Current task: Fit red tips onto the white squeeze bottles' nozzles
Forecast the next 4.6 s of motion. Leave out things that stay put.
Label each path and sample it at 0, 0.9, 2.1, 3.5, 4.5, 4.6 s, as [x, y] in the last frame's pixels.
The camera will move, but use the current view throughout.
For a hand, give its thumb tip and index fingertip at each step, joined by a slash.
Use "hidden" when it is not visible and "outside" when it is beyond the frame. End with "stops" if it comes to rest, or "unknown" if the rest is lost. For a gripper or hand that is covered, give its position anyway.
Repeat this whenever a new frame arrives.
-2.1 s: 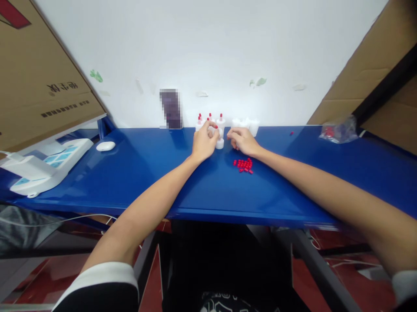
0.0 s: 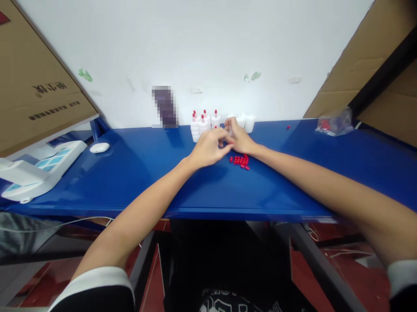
left hand: [231, 146]/[233, 145] [234, 125]/[224, 136] [220, 120]/[217, 121] [238, 167]/[239, 170] [238, 165]/[240, 168] [242, 157]/[243, 159]
right hand: [224, 139]/[224, 128] [228, 124]/[223, 120] [243, 135]/[243, 143] [245, 128]/[238, 129] [244, 133]/[232, 126] [242, 134]/[231, 129]

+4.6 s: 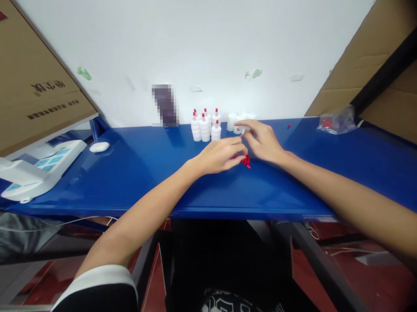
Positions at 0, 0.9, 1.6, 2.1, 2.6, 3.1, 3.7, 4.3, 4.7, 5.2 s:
white nozzle cap: [240, 129] [237, 136] [240, 123] [226, 108] [216, 122] [216, 122] hidden hidden hidden hidden
white squeeze bottle: hidden hidden hidden hidden hidden hidden [250, 122] [238, 130] [235, 132] [234, 137]
left hand: [243, 156]/[244, 157] [237, 135]/[238, 134] [229, 145]/[227, 148] [224, 148]/[223, 147] [223, 144]/[222, 141] [222, 142]/[222, 139] [223, 142]/[224, 142] [239, 156]/[240, 156] [246, 167]/[249, 168] [251, 166]/[252, 169]
right hand: [243, 133]/[232, 127] [235, 133]/[232, 137] [239, 119]/[235, 119] [219, 111]/[219, 108] [213, 118]/[214, 122] [216, 119]/[214, 122] [261, 109]/[259, 112] [242, 120]/[241, 125] [236, 127]/[237, 125] [230, 132]/[228, 135]

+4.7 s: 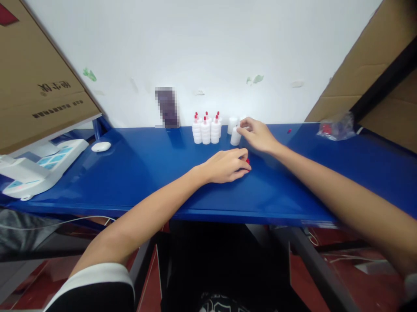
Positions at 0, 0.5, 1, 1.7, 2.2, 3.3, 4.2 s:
white squeeze bottle: [236, 136] [234, 140] [244, 130] [247, 139] [246, 142] hidden hidden
left hand: [246, 171]/[249, 172] [250, 170]/[251, 173] [224, 132]/[228, 130] [239, 139]/[241, 138] [234, 145]/[241, 143] [218, 139]/[205, 148] [244, 167]/[249, 165]
right hand: [237, 130]/[238, 129] [231, 136]/[229, 138] [238, 132]/[239, 134] [238, 142]/[238, 140] [231, 142]/[239, 149] [242, 130]/[244, 143] [247, 122]/[246, 143]

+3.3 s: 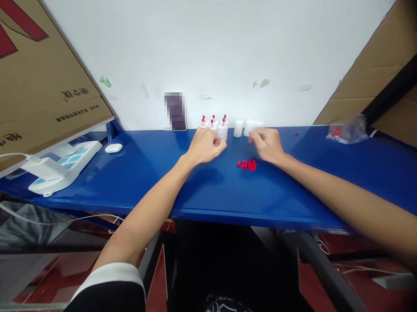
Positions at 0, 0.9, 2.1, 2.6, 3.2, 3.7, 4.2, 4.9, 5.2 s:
white squeeze bottle: hidden hidden hidden hidden [261, 148] [259, 146] [254, 142] [251, 146] hidden
left hand: [224, 141]/[212, 150] [250, 169]/[255, 167] [253, 167]/[254, 161] [254, 169]/[254, 162] [254, 169]/[252, 164] [251, 164]/[248, 161] [239, 154]/[235, 160] [239, 143]/[233, 153] [240, 143]/[236, 153]
right hand: [249, 132]/[251, 145] [254, 125]/[253, 145] [250, 131]/[252, 146] [255, 152]/[261, 158] [255, 159]/[254, 160] [255, 153]/[254, 155] [242, 149]/[244, 150] [239, 149]/[237, 145] [238, 148]/[247, 153]

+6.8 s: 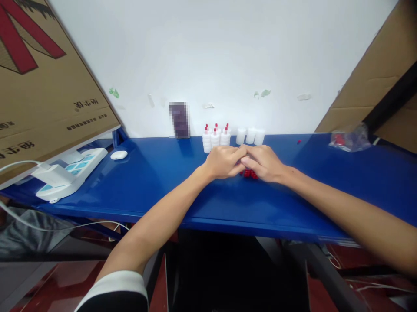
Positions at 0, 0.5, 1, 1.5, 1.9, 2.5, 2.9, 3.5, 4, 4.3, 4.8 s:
white squeeze bottle: hidden hidden hidden [263, 153] [260, 152] [257, 150] [258, 148] [255, 146] [252, 145] [247, 150] hidden
white nozzle cap with red tip: [211, 157] [211, 157] [216, 174] [221, 173] [219, 161] [212, 157] [214, 158] stops
small red tip: hidden [239, 164] [239, 164] [239, 164] [239, 164] [239, 164] [239, 164] [239, 165] [236, 164] [239, 151] hidden
left hand: [245, 159]/[241, 160] [211, 143]/[205, 151] [234, 155]/[229, 158] [227, 164]/[227, 164] [224, 165]/[222, 161] [216, 149]/[210, 150] [216, 147]/[211, 144] [235, 165]/[244, 166] [236, 163]/[240, 165] [240, 152]/[242, 151] [240, 156]/[245, 154]
right hand: [239, 159]/[243, 162] [249, 152]/[250, 158] [247, 150]/[253, 159] [252, 143]/[255, 149] [256, 145]/[257, 152] [248, 152]/[244, 149] [256, 149]/[256, 156] [257, 146]/[259, 154] [246, 147]/[244, 149] [244, 153]/[242, 156] [239, 155]/[243, 161]

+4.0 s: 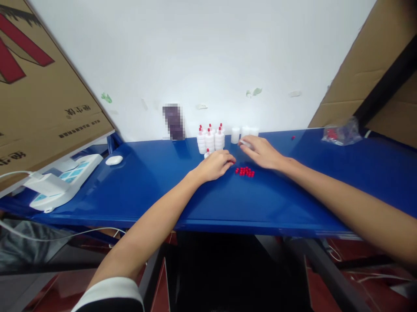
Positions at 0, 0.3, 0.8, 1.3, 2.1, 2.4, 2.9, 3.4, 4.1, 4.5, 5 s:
small red tip: [232, 163] [233, 151] hidden hidden hidden hidden hidden hidden hidden hidden hidden
left hand: [232, 162]/[236, 164] [234, 151]/[236, 150] [235, 156]/[239, 153] [237, 154]/[243, 153] [205, 148]/[209, 147] [211, 142]/[215, 140] [239, 153]/[249, 152] [240, 157]/[248, 154] [207, 139]/[212, 136] [213, 139]/[215, 136] [233, 158]/[233, 163]
right hand: [241, 145]/[239, 148] [239, 152]/[237, 155] [234, 154]/[238, 160] [235, 153]/[241, 160] [239, 149]/[252, 156] [236, 151]/[239, 152] [238, 153]/[235, 148] [241, 156]/[235, 155] [240, 166]/[243, 167] [238, 166]/[242, 170] [240, 158]/[242, 162]

